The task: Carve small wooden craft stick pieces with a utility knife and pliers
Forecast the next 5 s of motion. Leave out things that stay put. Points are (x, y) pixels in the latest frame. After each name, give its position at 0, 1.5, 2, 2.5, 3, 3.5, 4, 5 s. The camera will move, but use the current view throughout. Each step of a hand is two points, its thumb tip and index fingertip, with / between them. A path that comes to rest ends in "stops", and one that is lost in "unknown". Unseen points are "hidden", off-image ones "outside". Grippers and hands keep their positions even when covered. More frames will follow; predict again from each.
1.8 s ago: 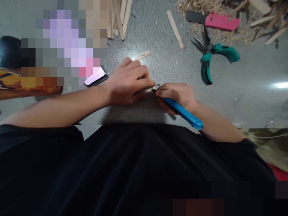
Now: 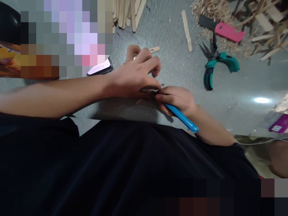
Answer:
blue utility knife: (177, 112) hidden (225, 175) (202, 110) (191, 80) (189, 80) (188, 68) (167, 103)
small carved wooden craft stick: (146, 97) hidden (157, 91) (158, 61) (150, 56) (151, 55) (152, 56) (157, 71)
left hand: (155, 96)/(156, 90) (150, 92)/(149, 87) (151, 88)/(154, 89) (164, 65)/(155, 71) (160, 64)/(151, 71) (160, 63)/(153, 72) (158, 60)/(149, 74) (160, 72)/(149, 85)

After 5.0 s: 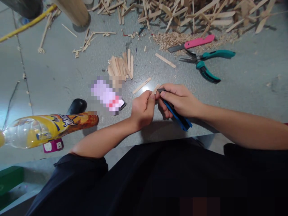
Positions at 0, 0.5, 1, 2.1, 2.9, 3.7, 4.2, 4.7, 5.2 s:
left hand: (157, 91)/(155, 103) (157, 92)/(155, 103) (157, 95)/(152, 104) (159, 92)/(153, 107) (158, 93)/(154, 105) (159, 93)/(155, 105) (160, 93)/(155, 105) (161, 92)/(155, 104) (164, 91)/(156, 104)
right hand: (153, 93)/(158, 99) (152, 93)/(157, 99) (151, 93)/(158, 101) (154, 94)/(163, 102) (152, 94)/(160, 101) (151, 94)/(159, 103) (153, 96)/(161, 103) (152, 95)/(162, 103) (154, 95)/(163, 102)

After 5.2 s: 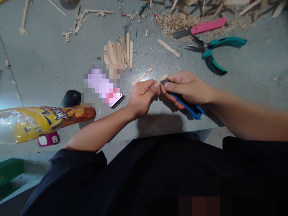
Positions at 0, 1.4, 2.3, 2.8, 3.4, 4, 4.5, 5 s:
blue utility knife: (182, 101) (178, 104) (174, 105) (173, 108) (177, 108) (177, 106) (176, 105) (175, 104)
left hand: (167, 82)/(157, 97) (162, 82)/(157, 94) (162, 85)/(157, 96) (161, 87)/(157, 98) (163, 87)/(156, 98) (166, 85)/(157, 97) (165, 82)/(157, 96) unknown
right hand: (156, 86)/(165, 94) (154, 85)/(163, 92) (154, 82)/(160, 92) (153, 83)/(160, 94) (153, 83)/(162, 94) (154, 83)/(162, 93) (155, 81)/(163, 93) (156, 79)/(161, 90)

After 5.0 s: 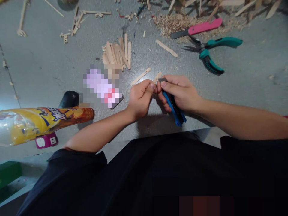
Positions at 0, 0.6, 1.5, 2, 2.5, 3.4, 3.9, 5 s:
blue utility knife: (173, 104) (173, 105) (176, 102) (176, 101) (181, 99) (182, 101) (183, 99) (176, 104)
right hand: (154, 79)/(159, 90) (151, 80)/(159, 91) (155, 77)/(162, 88) (153, 78)/(160, 91) (154, 81)/(161, 92) (153, 87)/(162, 94) (155, 81)/(162, 89) (152, 83)/(159, 92)

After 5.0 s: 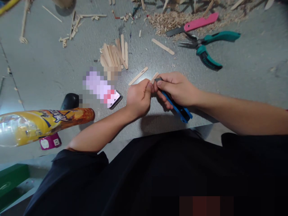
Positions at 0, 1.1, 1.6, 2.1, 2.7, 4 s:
blue utility knife: (174, 102) (178, 100) (175, 100) (176, 102) (179, 105) (177, 101)

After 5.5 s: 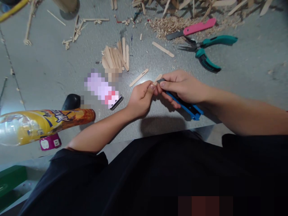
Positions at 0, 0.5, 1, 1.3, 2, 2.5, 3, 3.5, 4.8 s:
blue utility knife: (181, 101) (178, 101) (180, 100) (177, 98) (177, 97) (175, 100) (176, 104) (176, 106) (179, 105)
right hand: (150, 83)/(161, 93) (150, 84)/(158, 92) (150, 83)/(159, 92) (153, 76)/(160, 88) (153, 81)/(160, 91) (151, 87)/(161, 94) (152, 86)/(159, 93) (151, 87)/(160, 94) (153, 85)/(161, 91)

